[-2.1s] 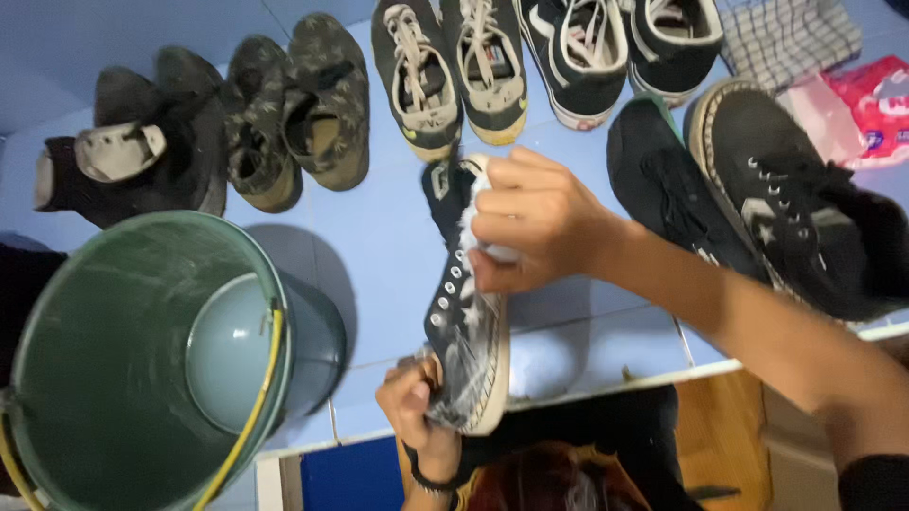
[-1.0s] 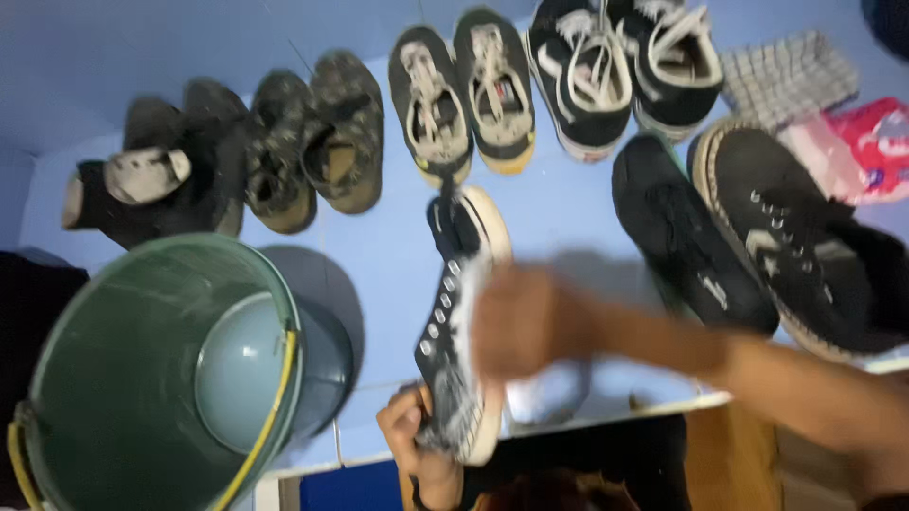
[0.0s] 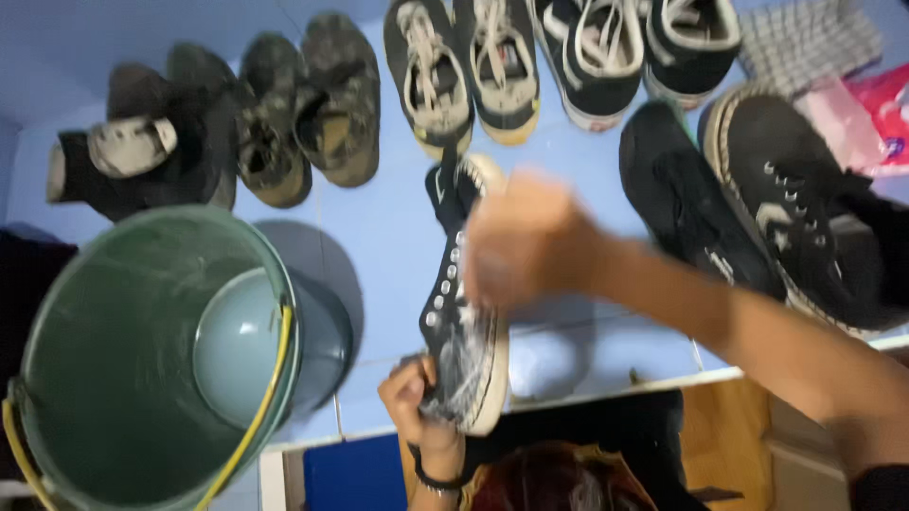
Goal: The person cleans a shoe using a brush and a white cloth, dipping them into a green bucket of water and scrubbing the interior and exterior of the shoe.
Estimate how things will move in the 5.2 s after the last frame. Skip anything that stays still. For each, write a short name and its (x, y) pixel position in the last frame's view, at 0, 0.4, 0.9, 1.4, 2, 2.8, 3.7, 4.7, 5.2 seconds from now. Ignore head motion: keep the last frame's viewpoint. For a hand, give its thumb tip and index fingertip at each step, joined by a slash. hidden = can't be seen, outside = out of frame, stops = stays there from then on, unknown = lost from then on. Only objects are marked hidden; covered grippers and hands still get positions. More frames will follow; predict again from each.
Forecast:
black unlaced sneaker with star logo: (463, 305) (473, 320) (481, 306) (471, 292) (479, 320) (479, 298) stops
white scrub brush: (476, 244) (465, 264) (457, 304) (480, 317) (488, 260) (481, 332) (489, 355) (475, 391) (479, 306)
right hand: (463, 298)/(480, 297) (474, 274)/(487, 285) (466, 297)/(484, 329) (457, 346)/(485, 339) (482, 266)/(502, 281) (465, 390)/(503, 385) (490, 407)/(521, 395) (448, 395)/(479, 393) (478, 317)/(506, 332)

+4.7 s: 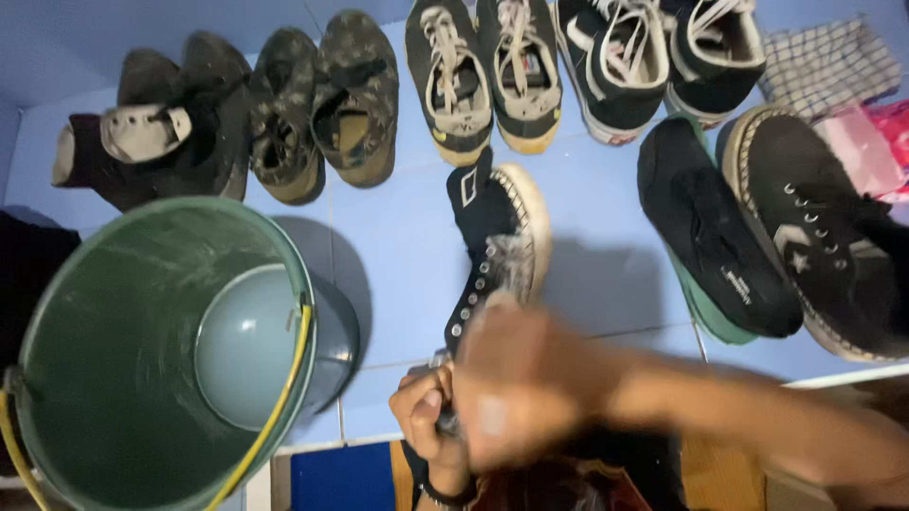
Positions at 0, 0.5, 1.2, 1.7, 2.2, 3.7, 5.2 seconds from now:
white scrub brush: (491, 390) (500, 302) (500, 355) (511, 260) (489, 362) (495, 362) (477, 345)
right hand: (463, 393)/(495, 392) (499, 314)/(526, 330) (495, 414)/(536, 401) (494, 324)/(525, 329) (480, 421)/(509, 407) (488, 428)/(518, 422) (447, 352)/(482, 358)

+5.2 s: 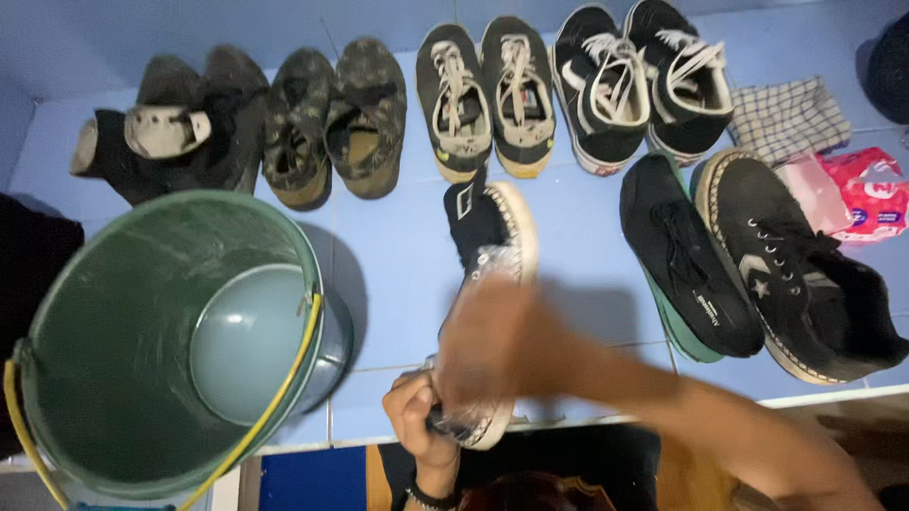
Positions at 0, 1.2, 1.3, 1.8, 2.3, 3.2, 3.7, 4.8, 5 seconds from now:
black unlaced sneaker with star logo: (483, 291) (477, 313) (478, 312) (503, 314) (518, 325) (554, 395) (489, 324) (486, 326) (500, 332)
white scrub brush: (469, 348) (641, 254) (644, 280) (629, 404) (583, 443) (750, 316) (670, 265) (600, 314) (611, 316)
left hand: (427, 398)/(435, 422) (418, 398)/(416, 422) (420, 397)/(416, 422) (470, 423)/(456, 440) (564, 457)/(545, 431) (531, 349)/(506, 372) (441, 287)/(471, 289) (467, 292)/(471, 291) (472, 292)/(477, 292)
right hand: (441, 352)/(472, 361) (705, 220)/(690, 253) (709, 242)/(689, 272) (604, 376)/(610, 326) (547, 456)/(559, 423) (749, 275)/(648, 262) (708, 218)/(651, 226) (585, 297)/(587, 279) (566, 288)/(529, 255)

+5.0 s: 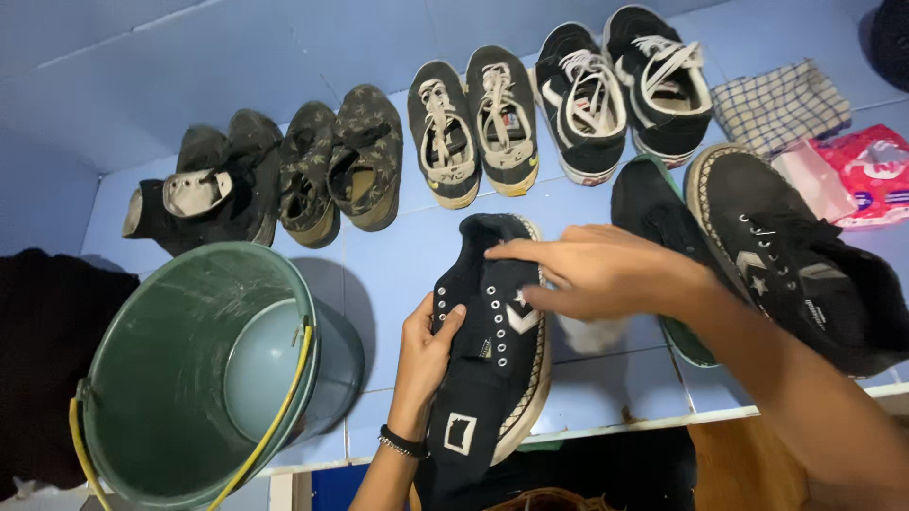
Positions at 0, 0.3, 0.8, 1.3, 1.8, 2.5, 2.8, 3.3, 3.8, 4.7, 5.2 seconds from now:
black unlaced sneaker with star logo: (490, 343) (496, 345) (476, 351) (479, 347) (474, 330) (482, 354) (484, 362) (485, 366) (493, 370) (492, 387) (491, 383)
white scrub brush: (588, 321) (559, 312) (522, 314) (484, 319) (478, 334) (486, 339) (472, 312) (482, 308) (491, 303) hidden hidden
left hand: (466, 306)/(471, 306) (449, 326)/(458, 295) (483, 310)/(487, 350) (466, 307)/(469, 340) (460, 310)/(464, 355) (461, 333)/(456, 377) (464, 339)/(471, 364) (463, 340)/(483, 315) (469, 335)/(491, 316) (471, 344)/(478, 365) (470, 346)/(475, 367)
right hand: (540, 298)/(508, 268) (505, 284)/(505, 282) (473, 268)/(465, 265) (477, 343)/(506, 339) (457, 355)/(474, 351) (472, 338)/(493, 340) (460, 336)/(485, 323) (473, 307)/(503, 315) (489, 316)/(510, 320) (480, 343)/(502, 351) (502, 325)/(509, 328)

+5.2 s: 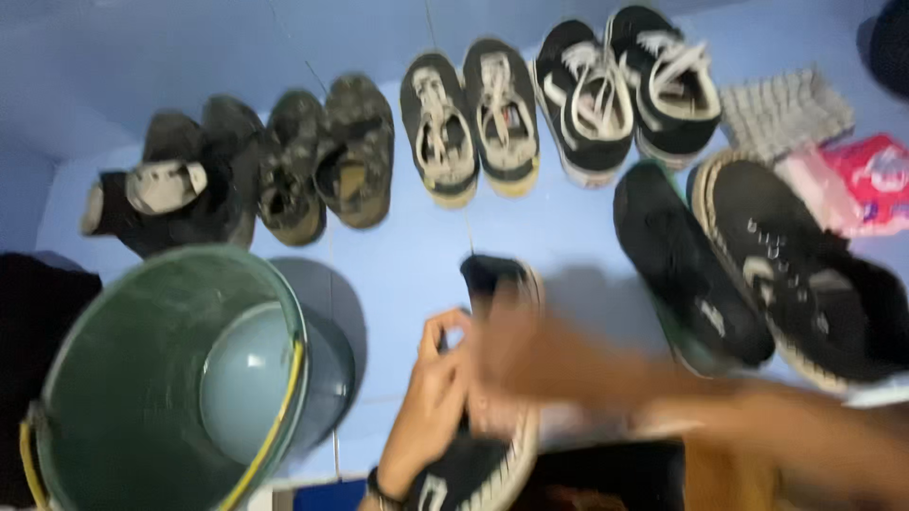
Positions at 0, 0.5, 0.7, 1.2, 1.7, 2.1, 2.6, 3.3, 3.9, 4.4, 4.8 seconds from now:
black unlaced sneaker with star logo: (494, 397) (491, 390) (486, 379) (475, 387) (474, 382) (465, 371) (471, 382) (464, 382) (459, 380) (464, 386) (485, 407)
white scrub brush: hidden hidden hidden (493, 301) (498, 284) (480, 381) (495, 271) (487, 301) (483, 263) (479, 282) (508, 294)
left hand: (472, 358)/(475, 379) (465, 354)/(476, 375) (465, 355)/(482, 368) (448, 345)/(461, 370) (448, 344)/(461, 366) (447, 345)/(464, 354) (448, 343)/(454, 372) (440, 343)/(445, 370) (444, 344)/(458, 328) (445, 343)/(460, 318) (489, 380)/(478, 390)
right hand: (502, 334)/(509, 337) (471, 372)/(487, 378) (491, 348)/(497, 366) (488, 325)/(506, 331) (482, 311)/(507, 326) (485, 369)/(500, 371) (486, 274)/(510, 288) (471, 294)/(490, 298) (466, 277)/(482, 274) (465, 269)/(487, 275) (497, 319)/(512, 322)

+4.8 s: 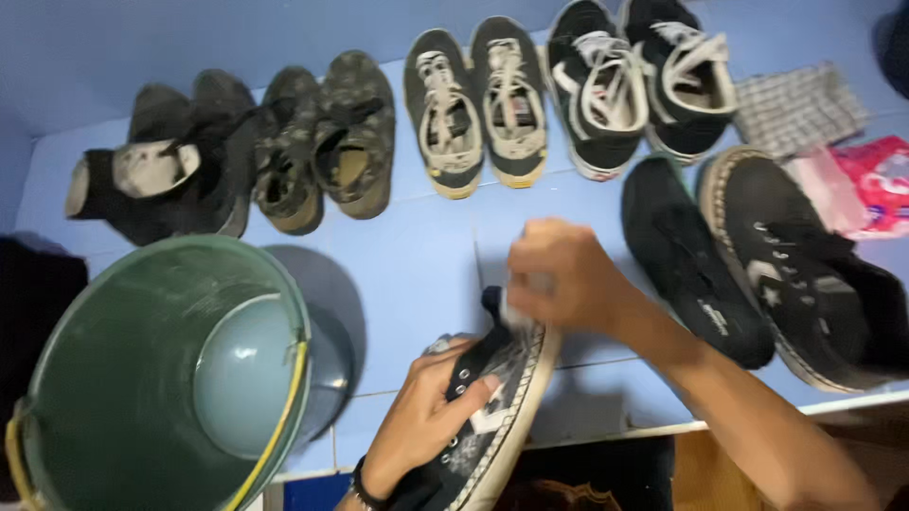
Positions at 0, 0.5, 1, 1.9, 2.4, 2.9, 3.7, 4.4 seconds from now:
black unlaced sneaker with star logo: (491, 412) (517, 419) (488, 432) (518, 365) (512, 368) (512, 371) (503, 371) (479, 388)
white scrub brush: (518, 298) (542, 343) (519, 364) (555, 280) (552, 276) (549, 297) (546, 335) (527, 344)
left hand: (497, 385)/(484, 394) (512, 406)/(494, 421) (493, 402)/(471, 417) (519, 346)/(505, 363) (517, 353)/(487, 368) (513, 351)/(484, 366) (513, 340)/(477, 355) (513, 335)/(481, 358)
right hand: (507, 324)/(521, 327) (535, 331)/(562, 338) (495, 355)/(532, 359) (558, 297)/(582, 305) (538, 301)/(548, 315) (547, 305)/(561, 327) (541, 374)/(566, 391) (504, 342)/(523, 369)

